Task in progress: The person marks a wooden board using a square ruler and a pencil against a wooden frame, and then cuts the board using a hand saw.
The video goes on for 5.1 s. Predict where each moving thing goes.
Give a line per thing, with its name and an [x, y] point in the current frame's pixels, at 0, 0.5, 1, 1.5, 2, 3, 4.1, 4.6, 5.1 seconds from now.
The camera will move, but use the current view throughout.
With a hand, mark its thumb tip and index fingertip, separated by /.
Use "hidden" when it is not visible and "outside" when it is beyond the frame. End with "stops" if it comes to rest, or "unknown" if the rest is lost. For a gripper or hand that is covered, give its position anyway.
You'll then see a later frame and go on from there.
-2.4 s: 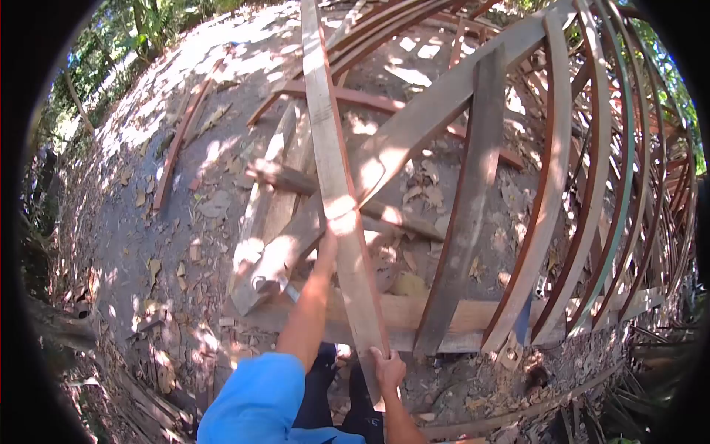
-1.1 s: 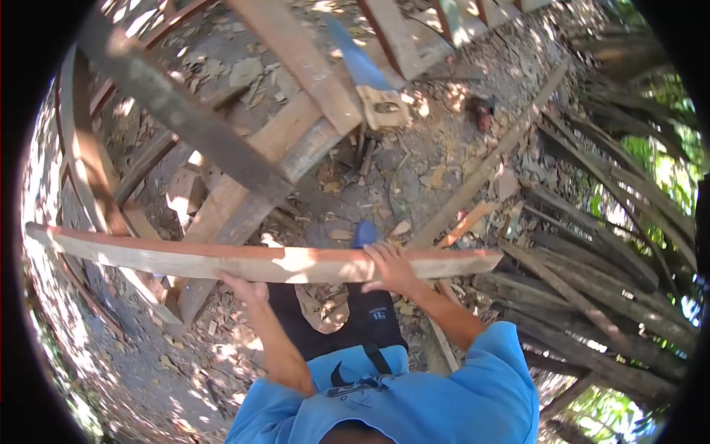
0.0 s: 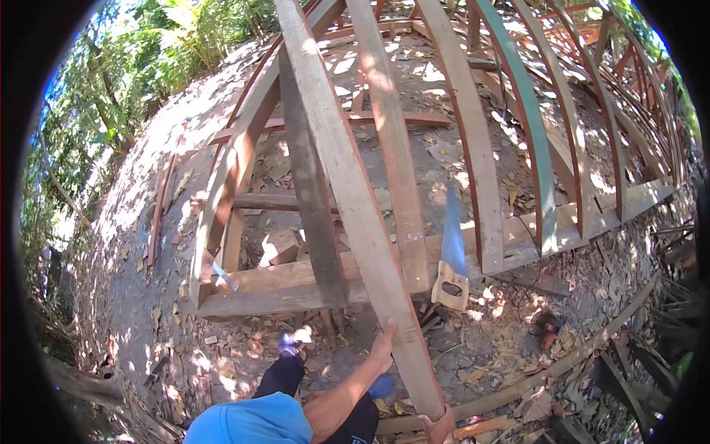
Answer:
long curved wooden board: [357, 216] [392, 269] [381, 258] [373, 249] [382, 269] [382, 226] [384, 249] [384, 254] [392, 268]
hand saw with wooden handle: [453, 255] [453, 255] [453, 255] [455, 264] [509, 341] [426, 394] [458, 392] [454, 396] [429, 397]
left hand: [391, 320]/[401, 320] [404, 301]/[409, 301] [392, 294]/[392, 295] [388, 300]/[387, 303] [395, 299]/[389, 306] [378, 239]/[381, 247] [375, 241]/[375, 243] [384, 267]/[385, 276] [415, 358]/[425, 344]
right hand: [417, 417]/[447, 405] [426, 396]/[448, 387] [455, 323]/[464, 318] [447, 293]/[450, 285] [491, 397]/[502, 396] [409, 401]/[421, 400] [427, 421]/[449, 423] [415, 436]/[435, 434] [394, 440]/[415, 436]

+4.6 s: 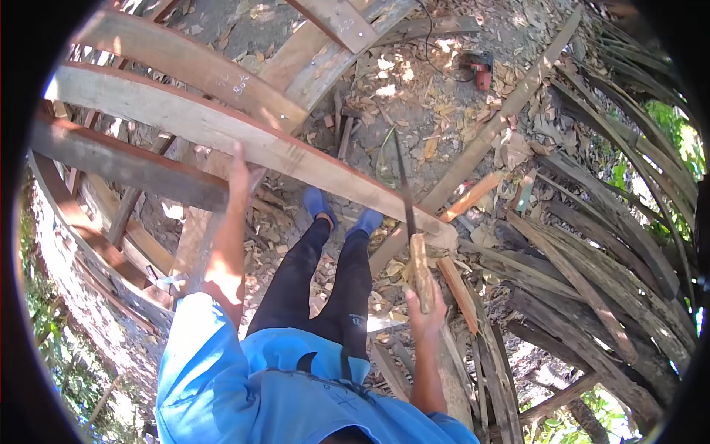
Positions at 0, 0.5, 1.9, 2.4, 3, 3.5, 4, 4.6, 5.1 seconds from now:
long curved wooden board: [227, 131] [243, 139] [312, 172] [312, 172] [357, 191] [357, 194] [350, 189] stops
hand saw with wooden handle: [414, 231] [385, 254] [380, 304] [380, 302] [378, 299] [378, 299] [372, 294] stops
left hand: [236, 144]/[250, 145] [348, 197]/[346, 175] [380, 335]/[373, 327] [333, 247]/[321, 234] [340, 187]/[345, 169] [341, 191]/[346, 174] [333, 187]/[343, 171] stops
right hand: [408, 293]/[427, 273] [392, 313]/[409, 291] [391, 323]/[397, 310] [383, 322]/[393, 305] stops

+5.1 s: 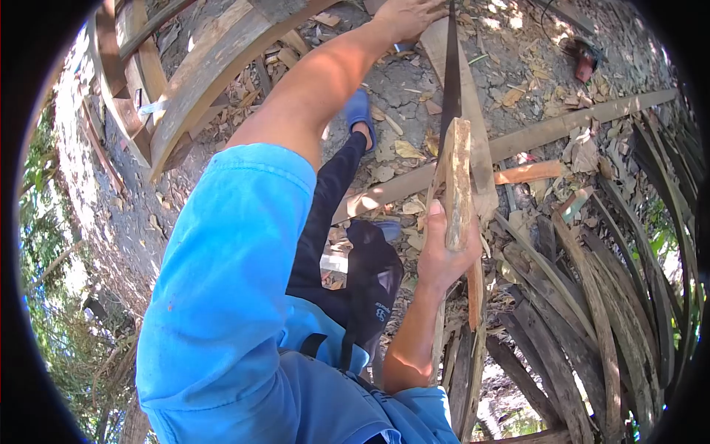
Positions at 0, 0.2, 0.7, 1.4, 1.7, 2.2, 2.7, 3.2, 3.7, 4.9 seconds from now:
long curved wooden board: [439, 42] [439, 40] [430, 16] [439, 36] [439, 39] [433, 21] outside outside outside outside
hand saw with wooden handle: [455, 124] [457, 123] [438, 109] [416, 98] [417, 99] [422, 91] [442, 69] [448, 48] [458, 22] [450, 66]
left hand: [426, 22]/[445, 10] [427, 21]/[447, 9] [428, 21]/[446, 9] [416, 30]/[444, 6] [423, 25]/[447, 7] [421, 24]/[447, 3] [417, 29]/[448, 8] [417, 21]/[448, 6] [419, 19]/[448, 4] outside
right hand: [431, 208]/[460, 186] [432, 205]/[467, 181] [412, 195]/[448, 171] [368, 178]/[421, 152] [368, 178]/[423, 153] [371, 178]/[429, 149] [399, 161]/[451, 131] [418, 118]/[462, 90] [433, 76]/[462, 63] [424, 122]/[467, 94]

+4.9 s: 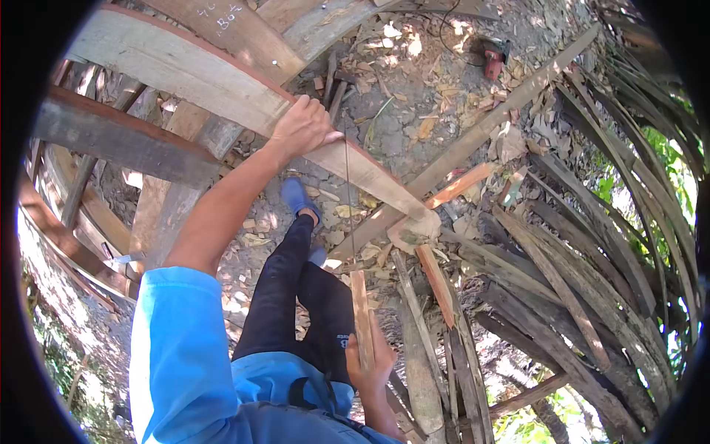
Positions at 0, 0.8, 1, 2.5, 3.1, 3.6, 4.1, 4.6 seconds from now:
long curved wooden board: [233, 91] [270, 102] [273, 104] [331, 155] [277, 113] [267, 109] [249, 99] [245, 98]
hand saw with wooden handle: [357, 272] [339, 166] [365, 296] [351, 222] [342, 174] [348, 174] [351, 165] [355, 190]
left hand: [337, 133]/[313, 123] [332, 123]/[313, 123] [327, 123]/[315, 126] [333, 126]/[315, 123] stops
right hand: [353, 331]/[371, 303] [342, 216]/[350, 205] [361, 331]/[371, 311] [344, 269]/[362, 248] [346, 238]/[355, 219] [347, 239]/[362, 209] [348, 244]/[367, 213] [350, 261]/[368, 232]

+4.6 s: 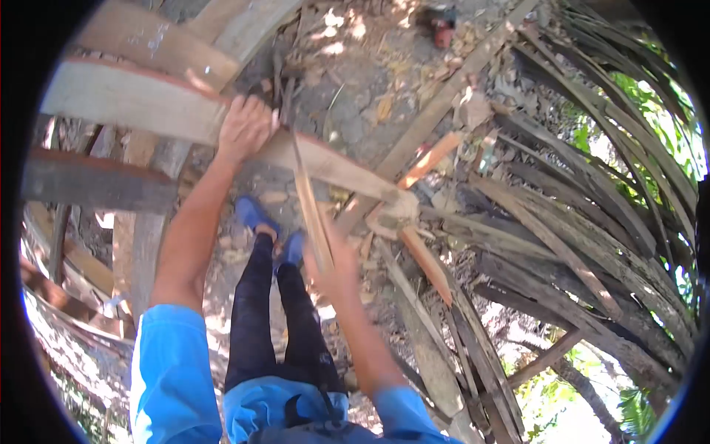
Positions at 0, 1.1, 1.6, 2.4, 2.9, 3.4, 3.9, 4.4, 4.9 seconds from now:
long curved wooden board: [183, 111] [185, 112] [199, 112] [219, 122] [210, 129] [216, 133] [212, 132] [218, 134] [223, 133]
hand saw with wooden handle: [303, 178] [337, 274] [344, 285] [289, 145] [288, 145] [284, 134] [289, 136] [291, 149] [291, 150]
left hand: [274, 113]/[261, 119] [272, 117]/[260, 121] [275, 123]/[262, 127] [274, 128]/[264, 127] [283, 137]/[269, 143] stops
right hand: [312, 254]/[325, 220] [350, 339]/[357, 306] [349, 326]/[354, 307] [305, 217]/[307, 203] [294, 196]/[309, 173] [300, 200]/[305, 191] [303, 204]/[308, 190] [304, 203]/[308, 197] [309, 208]/[309, 196]

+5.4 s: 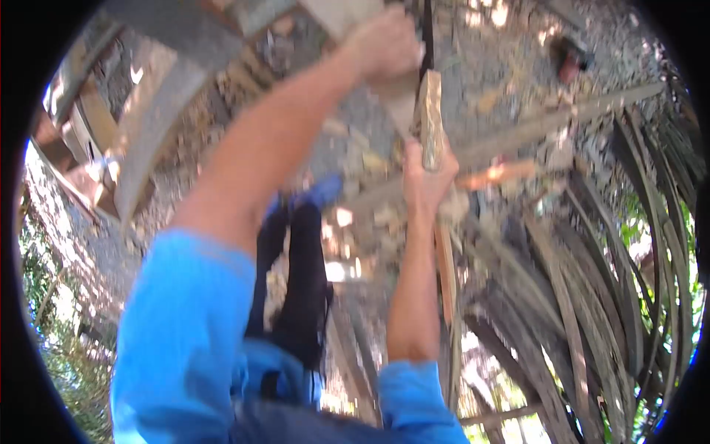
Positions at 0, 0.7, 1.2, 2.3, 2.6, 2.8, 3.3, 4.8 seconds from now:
long curved wooden board: [353, 17] [386, 77] [386, 79] [386, 77] [385, 76] [385, 74] [387, 80] outside
hand saw with wooden handle: [429, 80] [403, 281] [398, 267] [410, 137] [399, 242] [419, 110] [415, 126] [425, 110]
left hand: [411, 79]/[391, 76] [412, 51]/[400, 47] [411, 53]/[395, 50] [412, 53]/[397, 51] stops
right hand: [413, 156]/[417, 153] [383, 309]/[400, 293] [385, 285]/[396, 278] [394, 200]/[404, 194] [378, 292]/[395, 278] [393, 187]/[413, 170] [393, 194]/[404, 187] [407, 185]/[419, 173]

